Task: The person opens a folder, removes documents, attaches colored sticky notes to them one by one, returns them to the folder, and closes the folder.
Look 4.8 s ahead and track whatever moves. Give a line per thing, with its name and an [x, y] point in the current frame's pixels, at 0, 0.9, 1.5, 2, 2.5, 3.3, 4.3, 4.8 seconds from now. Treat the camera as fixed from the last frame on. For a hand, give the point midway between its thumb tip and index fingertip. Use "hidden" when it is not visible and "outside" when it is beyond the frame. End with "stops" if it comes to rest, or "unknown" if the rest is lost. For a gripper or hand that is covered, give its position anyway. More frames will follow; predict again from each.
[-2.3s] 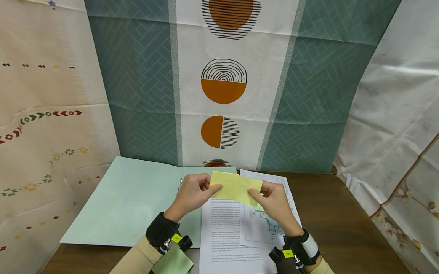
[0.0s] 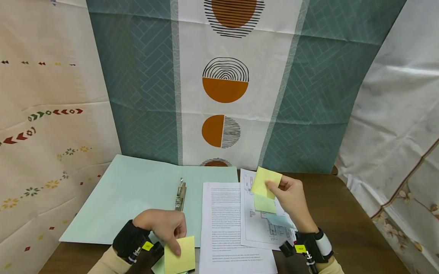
yellow sticky note pad: [180, 255] [178, 262] stops
single yellow sticky note: [267, 183] [266, 183] [267, 183] [269, 181] [270, 179] [271, 177] [261, 179] [243, 190]
right hand: [265, 180] [265, 181] [265, 180] [267, 179] [268, 178] [269, 178] [264, 181] [248, 190]

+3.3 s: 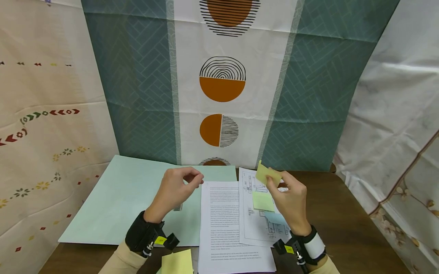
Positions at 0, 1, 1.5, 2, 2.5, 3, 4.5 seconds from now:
single yellow sticky note: [268, 175] [259, 177] [241, 188] [230, 196] [227, 188] [227, 202] [220, 222]
left hand: [200, 179] [202, 181] [218, 192] [218, 191] [210, 186] [212, 190] [205, 218]
right hand: [267, 176] [262, 180] [245, 188] [234, 197] [245, 187] [234, 197] [227, 218]

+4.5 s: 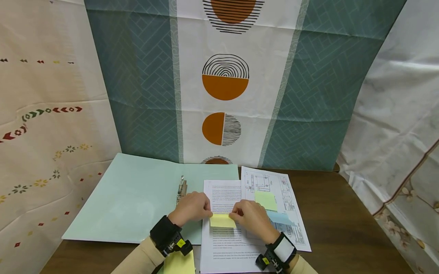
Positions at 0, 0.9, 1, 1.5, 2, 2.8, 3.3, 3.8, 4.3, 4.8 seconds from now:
single yellow sticky note: [222, 221] [223, 229] [223, 229] [220, 232] [220, 232] [224, 228] [221, 231] [221, 232] [224, 230] [227, 231]
left hand: [207, 216] [208, 221] [208, 220] [208, 220] [208, 220] [209, 221] [209, 221] [208, 222] [213, 220] [215, 229]
right hand: [229, 217] [230, 220] [229, 221] [218, 237] [217, 238] [233, 234] [227, 241] [225, 240] [237, 237] [240, 235]

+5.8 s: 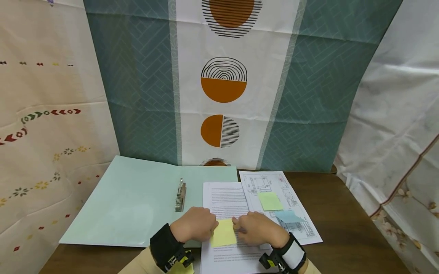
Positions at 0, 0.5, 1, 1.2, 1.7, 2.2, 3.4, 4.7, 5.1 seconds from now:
technical drawing sheet with green and blue notes: [275, 206] [275, 206] [275, 206] [275, 206] [275, 206] [275, 206] [274, 208] [273, 206] [275, 197]
right hand: [238, 238] [238, 237] [234, 233] [236, 234] [235, 237] [239, 235] [268, 184] [289, 205] [291, 193]

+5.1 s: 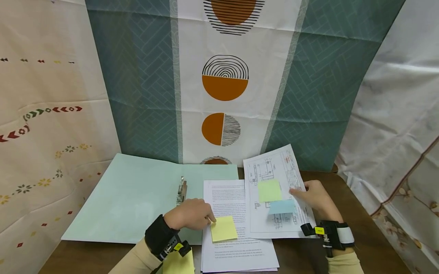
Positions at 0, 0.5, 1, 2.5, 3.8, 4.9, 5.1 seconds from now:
technical drawing sheet with green and blue notes: [276, 196] [271, 184] [255, 189] [234, 221] [236, 221] [236, 218] [245, 206]
stack of printed documents: [237, 226] [237, 226] [237, 226] [237, 226] [237, 226] [235, 222] [243, 210]
left hand: [210, 222] [207, 219] [200, 215] [199, 215] [199, 219] [197, 221] [196, 221]
right hand: [292, 191] [289, 184] [272, 186] [253, 217] [265, 198] [252, 201] [263, 189]

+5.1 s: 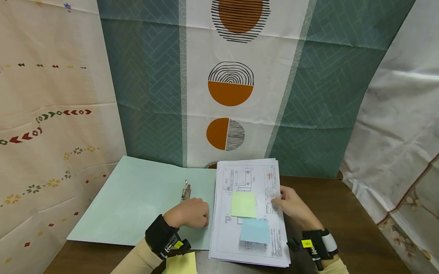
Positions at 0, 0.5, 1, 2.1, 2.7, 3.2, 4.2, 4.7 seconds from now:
technical drawing sheet with green and blue notes: [249, 211] [272, 181] [279, 179] [275, 182] [273, 189] [260, 205] [251, 215] [251, 216]
stack of printed documents: [249, 212] [272, 183] [279, 180] [275, 184] [273, 190] [260, 207] [251, 217] [251, 217]
light green folder with metal clip: [160, 205] [160, 205] [168, 205] [188, 209] [211, 213] stops
left hand: [200, 225] [202, 221] [167, 195] [182, 207] [202, 212] stops
right hand: [267, 195] [295, 176] [301, 175] [298, 177] [294, 182] [280, 195] [271, 199] [282, 186]

